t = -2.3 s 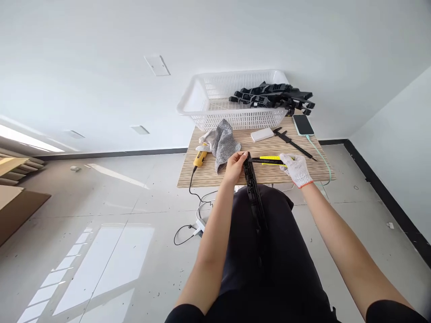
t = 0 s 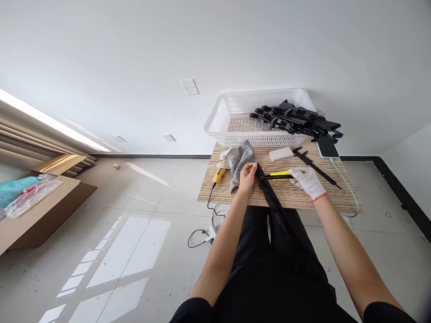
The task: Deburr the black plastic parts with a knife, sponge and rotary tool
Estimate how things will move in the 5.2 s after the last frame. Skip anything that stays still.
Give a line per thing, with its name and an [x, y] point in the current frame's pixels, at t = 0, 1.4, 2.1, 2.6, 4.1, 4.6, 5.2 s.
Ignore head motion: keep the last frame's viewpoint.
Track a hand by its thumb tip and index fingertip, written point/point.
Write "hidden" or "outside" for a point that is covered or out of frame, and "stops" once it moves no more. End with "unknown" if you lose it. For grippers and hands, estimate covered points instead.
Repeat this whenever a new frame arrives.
long black plastic part: [281, 217] [279, 211] stops

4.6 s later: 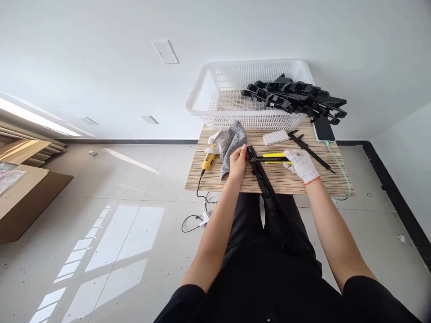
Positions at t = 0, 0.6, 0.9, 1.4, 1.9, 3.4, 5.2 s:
yellow utility knife: [274, 158] [280, 151] [279, 152] [278, 153] [280, 150] [276, 158] [277, 154]

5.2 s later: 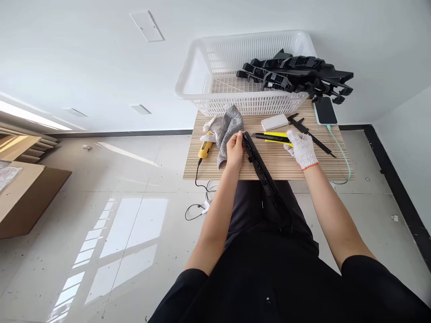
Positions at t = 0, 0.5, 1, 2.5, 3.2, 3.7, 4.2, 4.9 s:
yellow utility knife: [275, 137] [272, 148] [268, 154] [268, 145] [268, 145] [268, 145] [268, 145] [256, 142]
white and gray sanding sponge: [274, 122] [274, 122] [274, 122] [274, 122] [266, 122] [282, 116] [263, 138] [264, 132]
right hand: [283, 132]/[287, 140] [284, 132]/[287, 140] [279, 137]/[284, 143] [278, 127]/[280, 120] [266, 129]/[270, 119] [271, 121]/[282, 114] [259, 143]/[262, 134] [257, 142]/[268, 126]

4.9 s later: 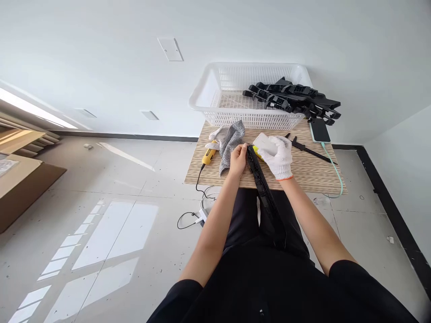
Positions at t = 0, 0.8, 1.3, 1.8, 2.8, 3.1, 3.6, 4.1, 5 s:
yellow utility knife: [258, 152] [276, 140] stops
white and gray sanding sponge: [265, 144] [258, 153] [260, 148] [256, 149] [259, 158] [259, 160] [259, 159] [259, 159] [272, 146]
right hand: [258, 153]/[269, 139] [255, 160]/[261, 145] [266, 151]/[272, 142] [265, 142]/[268, 137] [266, 151]/[268, 144] [268, 154]/[270, 146] [268, 153]/[269, 145] [268, 154]/[269, 146] [278, 145]/[279, 147]

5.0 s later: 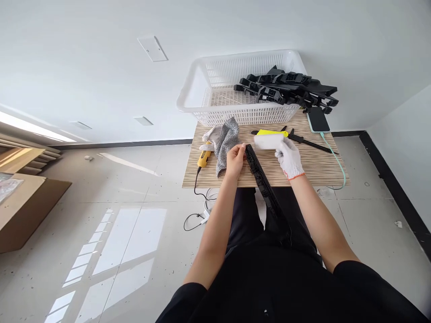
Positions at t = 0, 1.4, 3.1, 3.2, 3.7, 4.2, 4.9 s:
white and gray sanding sponge: [268, 142] [255, 159] [260, 146] [256, 151] [257, 156] [259, 154] [266, 143]
left hand: [247, 143]/[249, 147] [245, 142]/[248, 149] [246, 144]/[249, 150] [246, 144]/[248, 150] [245, 143]/[249, 145] [245, 143]/[249, 145] [252, 150]/[254, 141]
right hand: [275, 140]/[276, 141] [260, 158]/[260, 145] [265, 145]/[266, 136] [263, 147]/[264, 139] [263, 154]/[262, 143] [265, 151]/[265, 141] [273, 141]/[277, 136]

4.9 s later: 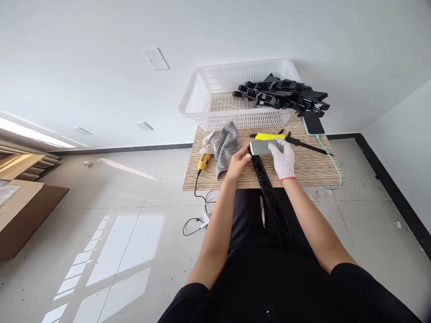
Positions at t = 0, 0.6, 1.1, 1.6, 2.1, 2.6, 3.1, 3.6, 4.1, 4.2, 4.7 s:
long black plastic part: [268, 193] [271, 195] [270, 193] [265, 187] [261, 182] [256, 186] [257, 184] [264, 180] [263, 182] stops
white and gray sanding sponge: [263, 146] [258, 152] [263, 151] [269, 146] [258, 160] [257, 163] [253, 166] [259, 162] [260, 160] [257, 166] [256, 164]
left hand: [250, 152]/[252, 144] [265, 172]/[261, 154] [260, 161]/[257, 148] unknown
right hand: [270, 144]/[274, 139] [266, 148]/[270, 141] [270, 149]/[274, 142] [270, 152]/[273, 141] [263, 155]/[270, 163] [263, 151]/[263, 152] [260, 158]/[262, 150] [266, 156]/[267, 150] [265, 155]/[265, 150] [263, 157]/[263, 151] [262, 155]/[263, 153]

